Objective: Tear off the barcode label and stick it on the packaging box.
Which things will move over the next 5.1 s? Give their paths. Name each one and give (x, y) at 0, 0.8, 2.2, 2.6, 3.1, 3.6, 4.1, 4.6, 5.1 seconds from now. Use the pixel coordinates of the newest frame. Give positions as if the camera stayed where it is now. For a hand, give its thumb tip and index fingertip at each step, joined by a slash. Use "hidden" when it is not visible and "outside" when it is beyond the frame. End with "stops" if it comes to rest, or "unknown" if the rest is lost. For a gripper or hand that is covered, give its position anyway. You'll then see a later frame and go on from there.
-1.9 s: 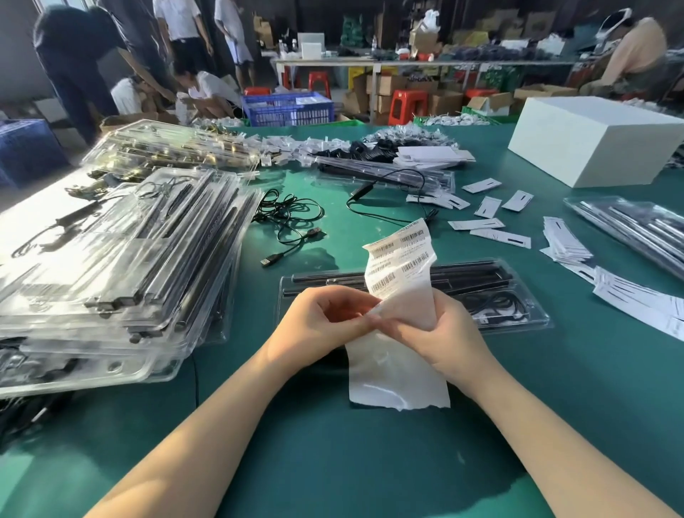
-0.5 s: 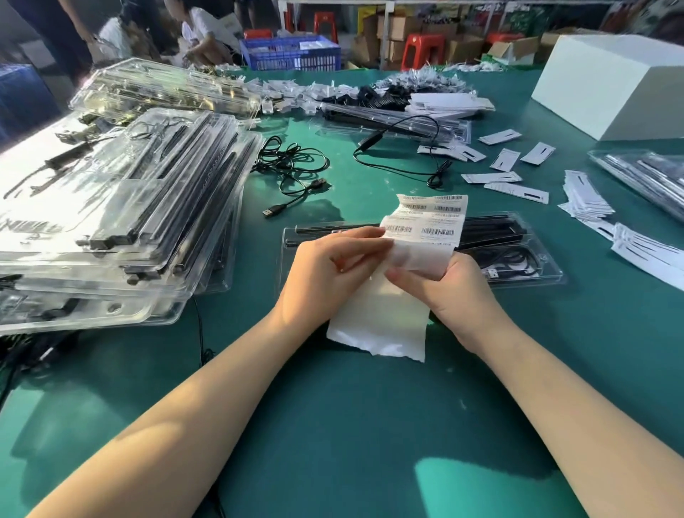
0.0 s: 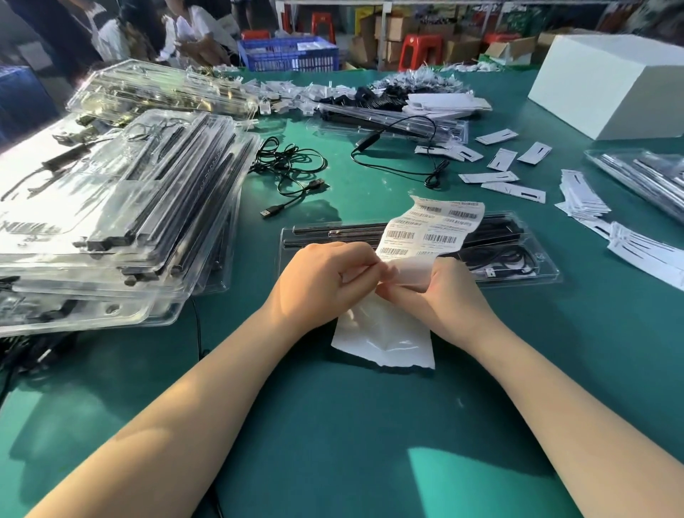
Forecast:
white barcode label sheet: (406, 278) (399, 276) (398, 263) (401, 271) (398, 274) (392, 247) (329, 174) (304, 163) (304, 163)
small barcode sticker: hidden hidden hidden (399, 246) (397, 250) (489, 208) (495, 213) (369, 237) (317, 268)
left hand: (385, 263)/(382, 271) (382, 262)/(378, 254) (389, 263)/(366, 237) (388, 261)/(371, 232) (379, 269)/(378, 233) (351, 257)/(377, 226) (376, 206)/(357, 180) (326, 287)/(327, 263) (314, 284)/(304, 256)
right hand: (377, 280)/(368, 286) (377, 283)/(381, 260) (403, 242)/(407, 227) (396, 248)/(396, 239) (396, 246)/(401, 247) (510, 200)/(510, 200) (517, 203)/(510, 204) (382, 229)/(384, 234) (325, 271)/(337, 282)

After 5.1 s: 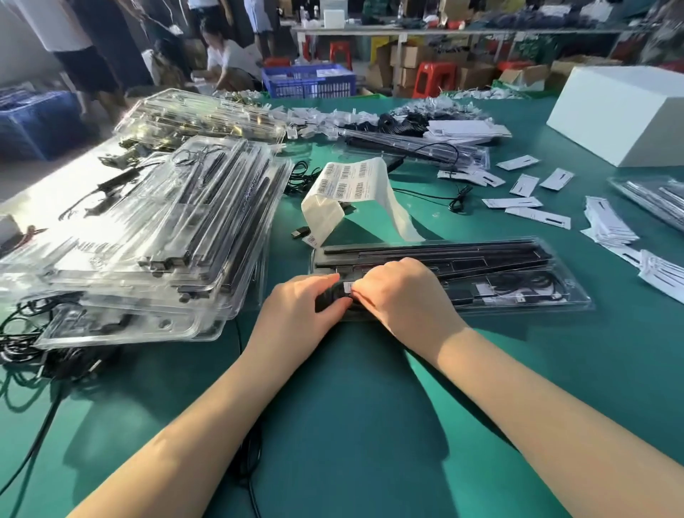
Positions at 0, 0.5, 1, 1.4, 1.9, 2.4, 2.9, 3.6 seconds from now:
small barcode sticker: (349, 287) (368, 287) (358, 286) (357, 285) (363, 287) (362, 288) (362, 288) (356, 278)
clear plastic package with black rods and packed cable: (449, 278) (449, 278) (449, 278) (449, 278) (449, 278) (449, 278) (436, 280) (438, 257)
left hand: (346, 303)/(336, 276) (352, 302)/(356, 280) (356, 307)/(364, 286) (357, 307)/(364, 286) (368, 303)/(371, 280) (361, 303)/(386, 290) (360, 310)/(354, 258) (335, 270)/(289, 231)
right hand: (357, 290)/(369, 302) (385, 288)/(387, 274) (366, 280)/(373, 280) (364, 283)/(379, 282) (403, 270)/(392, 264) (413, 264)/(405, 255) (524, 257)/(556, 270) (579, 232)/(575, 228)

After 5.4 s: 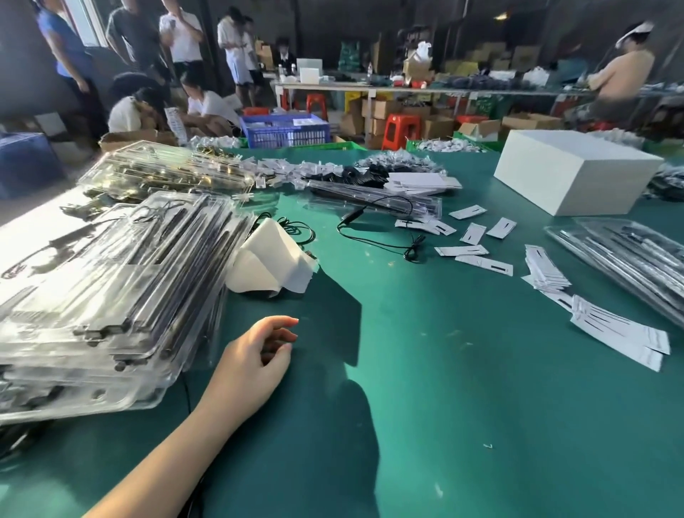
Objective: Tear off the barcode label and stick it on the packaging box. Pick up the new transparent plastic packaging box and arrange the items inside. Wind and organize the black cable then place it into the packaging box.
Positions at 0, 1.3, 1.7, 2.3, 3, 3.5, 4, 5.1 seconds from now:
clear plastic package with black rods: (139, 262) (161, 230) outside outside (373, 219) (399, 293) (426, 369) (413, 391)
black USB cable with inline controller: hidden hidden hidden hidden (321, 253) (336, 259) (351, 264) (355, 254)

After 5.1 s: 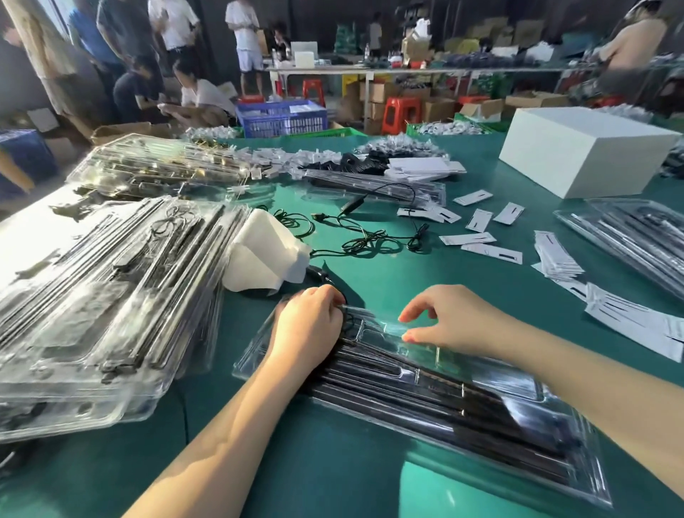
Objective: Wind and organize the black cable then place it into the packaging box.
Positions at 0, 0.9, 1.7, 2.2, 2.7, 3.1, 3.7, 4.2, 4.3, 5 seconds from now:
black USB cable with inline controller: (358, 248) (363, 241) (415, 273) (417, 274) (417, 276) (417, 275) (418, 273) (418, 272) (419, 273) (422, 278)
left hand: (331, 304)/(341, 299) (326, 310)/(341, 304) (331, 307)/(355, 291) (374, 314)/(378, 303) (374, 318)/(375, 312) (373, 318)/(372, 313) (374, 312)/(379, 309) (387, 314)/(395, 315) (400, 312)/(396, 313) (395, 304)/(394, 310)
right hand: (399, 337)/(396, 322) (344, 276)/(340, 283) (424, 319)/(408, 312) (417, 304)/(404, 309) (415, 311)/(404, 315) (409, 312)/(399, 312) (418, 328)/(400, 313) (417, 319)/(406, 309) (419, 316)/(407, 307) (415, 321)/(411, 329)

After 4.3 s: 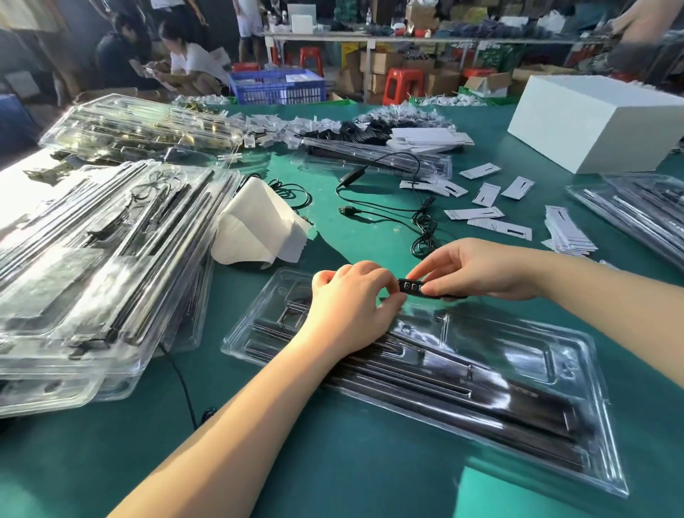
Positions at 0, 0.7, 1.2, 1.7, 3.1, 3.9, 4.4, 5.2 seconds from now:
clear plastic package with black rods: (430, 370) (430, 370) (430, 370) (430, 370) (430, 370) (430, 370) (442, 369) (373, 326)
black USB cable with inline controller: (423, 246) (427, 251) (427, 254) (427, 256) (431, 260) (453, 268) (477, 260) (461, 268)
left hand: (402, 287)/(397, 288) (397, 279)/(396, 286) (396, 277)/(395, 285) (397, 278)/(396, 287) (395, 278)/(396, 284) (405, 287)/(404, 291) (425, 285)/(429, 295) (360, 287)/(344, 284)
right hand: (422, 292)/(409, 283) (418, 298)/(413, 306) (441, 318)/(426, 310) (441, 307)/(431, 310) (428, 318)/(418, 307) (452, 310)/(462, 319) (414, 300)/(435, 311) (402, 279)/(402, 289)

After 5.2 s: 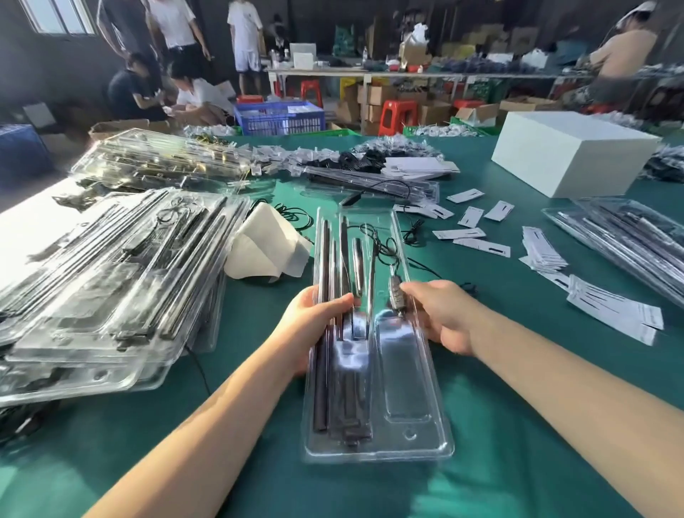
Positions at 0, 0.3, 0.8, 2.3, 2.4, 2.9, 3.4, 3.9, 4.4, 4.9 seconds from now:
black USB cable with inline controller: (444, 280) (437, 280) (435, 282) (474, 362) (474, 362) (420, 265) (397, 252) (378, 249) (372, 257) (360, 261)
left hand: (357, 297)/(343, 296) (352, 301)/(341, 297) (352, 299)/(338, 293) (344, 291)/(320, 285) (338, 296)/(301, 266) (440, 292)/(414, 212) (391, 264)/(404, 254) (370, 233)/(384, 245) (380, 229)/(389, 244) (355, 236)/(359, 241)
right hand: (394, 291)/(394, 300) (375, 302)/(377, 307) (374, 306)/(375, 305) (444, 371)/(431, 314) (455, 389)/(456, 323) (425, 271)/(411, 244) (433, 242)/(434, 241) (398, 222)/(398, 212) (372, 251)/(383, 239) (370, 293)/(374, 280)

